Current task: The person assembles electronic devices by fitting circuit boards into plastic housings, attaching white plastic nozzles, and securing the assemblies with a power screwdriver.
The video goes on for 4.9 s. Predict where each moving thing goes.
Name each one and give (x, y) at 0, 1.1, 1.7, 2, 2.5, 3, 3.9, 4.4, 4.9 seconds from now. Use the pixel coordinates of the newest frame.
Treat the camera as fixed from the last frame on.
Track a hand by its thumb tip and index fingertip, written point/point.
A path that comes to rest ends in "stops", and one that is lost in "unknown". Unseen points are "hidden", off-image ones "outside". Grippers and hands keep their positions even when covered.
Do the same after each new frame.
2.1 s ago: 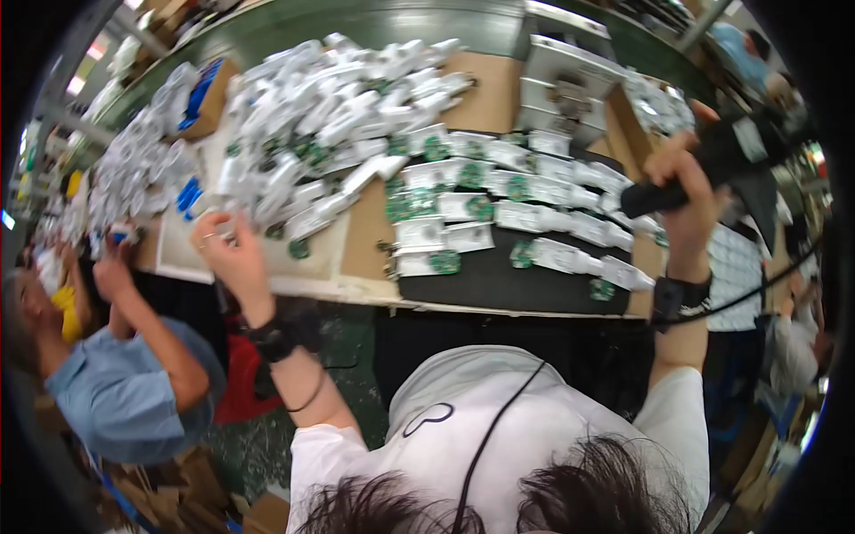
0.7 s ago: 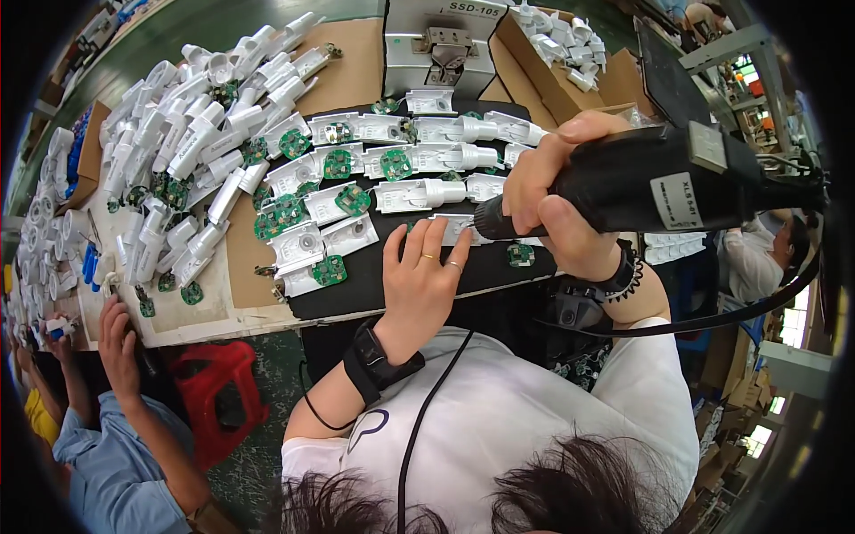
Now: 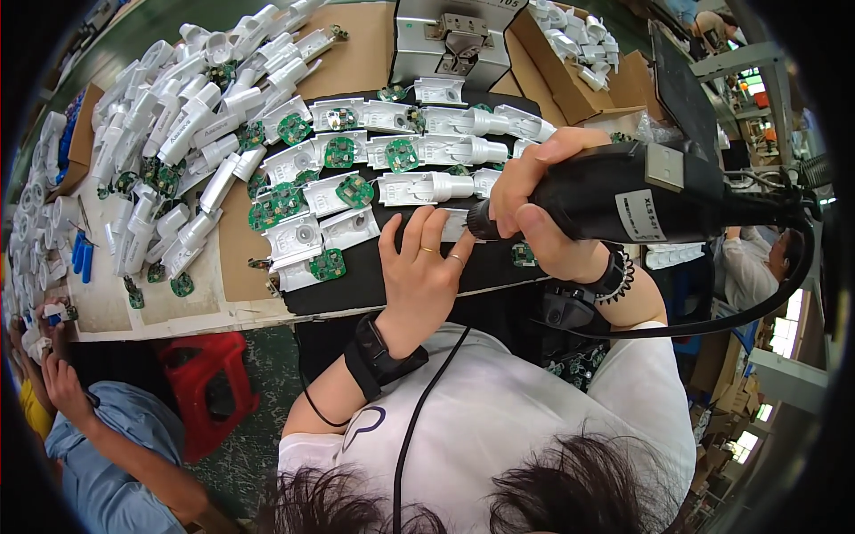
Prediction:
black power screwdriver: (615, 196) (676, 91) (672, 60) (668, 67) (626, 55) (628, 42) outside (671, 195) (635, 225)
white housing with circuit board: (456, 224) (453, 295) (105, 231) hidden hidden hidden hidden hidden hidden
white housing with circuit board: (553, 234) (553, 234) (553, 234) (553, 234) (524, 228) (514, 248) (483, 237) (479, 236) (469, 237)
left hand: (451, 253)/(466, 234) (426, 297)/(429, 293) (109, 235)/(100, 231) (495, 267)/(517, 237) (517, 252)/(527, 235) (481, 270)/(500, 252) (451, 262)/(474, 237) (450, 263)/(473, 238) (456, 265)/(472, 245)
right hand: (497, 213)/(531, 150) (662, 79)/(654, 9) (623, 47)/outside (624, 44)/outside (572, 67)/(591, 16) (567, 56)/(585, 5) outside (572, 206)/(608, 109) (534, 242)/(565, 166)

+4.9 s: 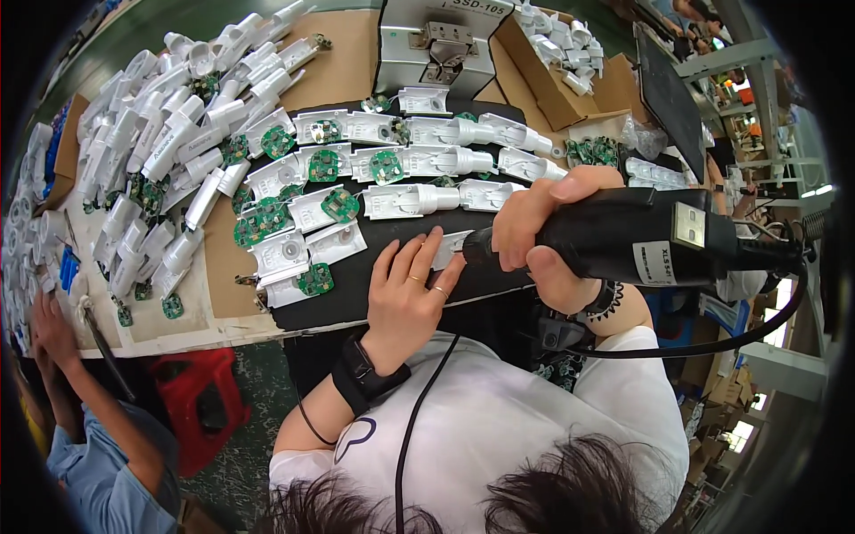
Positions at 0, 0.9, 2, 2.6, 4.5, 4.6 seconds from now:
black power screwdriver: (621, 236) (607, 204) (623, 36) (649, 68) (668, 252) (663, 252)
white housing with circuit board: (489, 196) (489, 196) (489, 196) (504, 197) (484, 253) (484, 253)
left hand: (442, 275)/(458, 255) (438, 270)/(454, 251) (341, 226)/(339, 181) (469, 221)/(478, 203) (464, 278)/(484, 262) (464, 278)/(482, 262)
right hand: (520, 256)/(550, 180) (551, 225)/(567, 152) (572, 32)/outside (605, 60)/(610, 12) (614, 263)/(643, 177) (599, 265)/(631, 184)

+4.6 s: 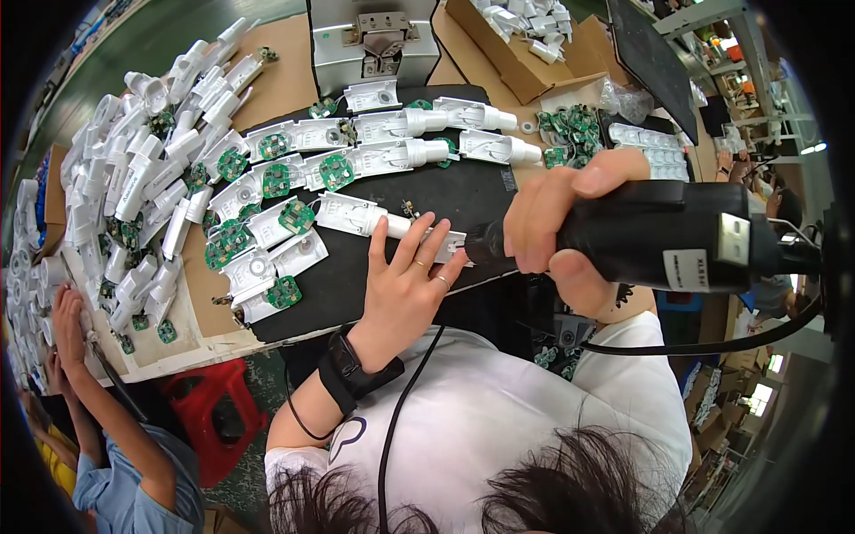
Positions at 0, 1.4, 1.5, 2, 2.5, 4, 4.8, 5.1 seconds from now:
black power screwdriver: (631, 236) (693, 149) (712, 137) (641, 17) outside (425, 113) (423, 120) (419, 112)
white housing with circuit board: (453, 246) (476, 247) (486, 250) (132, 242) (85, 259) (71, 272) stops
left hand: (440, 272)/(457, 254) (448, 260)/(456, 250) (461, 257)/(468, 250) (161, 283)/(127, 276) (94, 263)/(76, 267) (351, 240)/(368, 215) unknown
right hand: (551, 259)/(580, 156) (675, 156)/(675, 59) (699, 135)/(700, 47) outside outside (315, 188)/(323, 93) (314, 197)/(327, 114) (318, 192)/(328, 118)

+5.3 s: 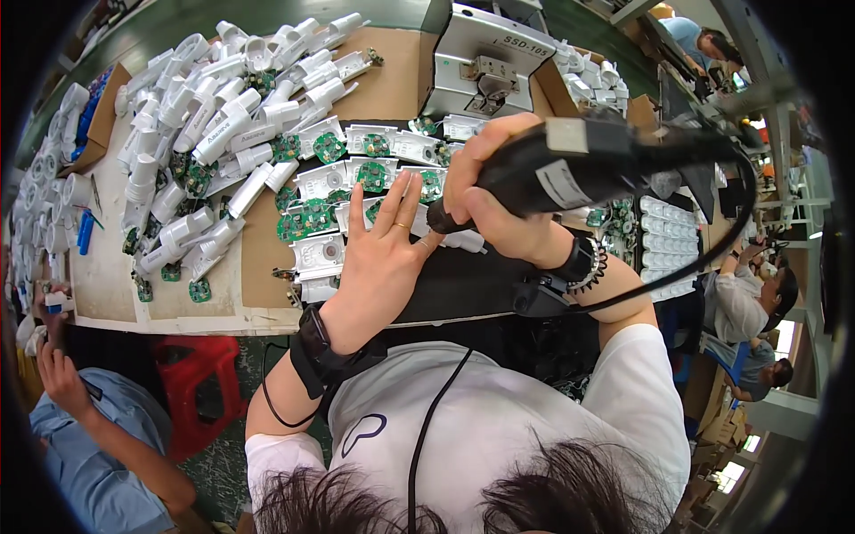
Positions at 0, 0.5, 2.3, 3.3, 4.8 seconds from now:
black power screwdriver: (541, 171) (681, 151) (695, 137) (569, 23) (602, 257)
white housing with circuit board: hidden hidden (553, 202) (483, 262) (468, 263)
left hand: (420, 251)/(437, 232) (444, 250)/(452, 235) (534, 208)/(530, 202) (450, 279)/(453, 275) (456, 289)/(470, 272)
right hand: (451, 197)/(475, 143) (667, 140)/(677, 74) (664, 125)/(668, 79) (528, 12)/outside (534, 278)/(561, 224)

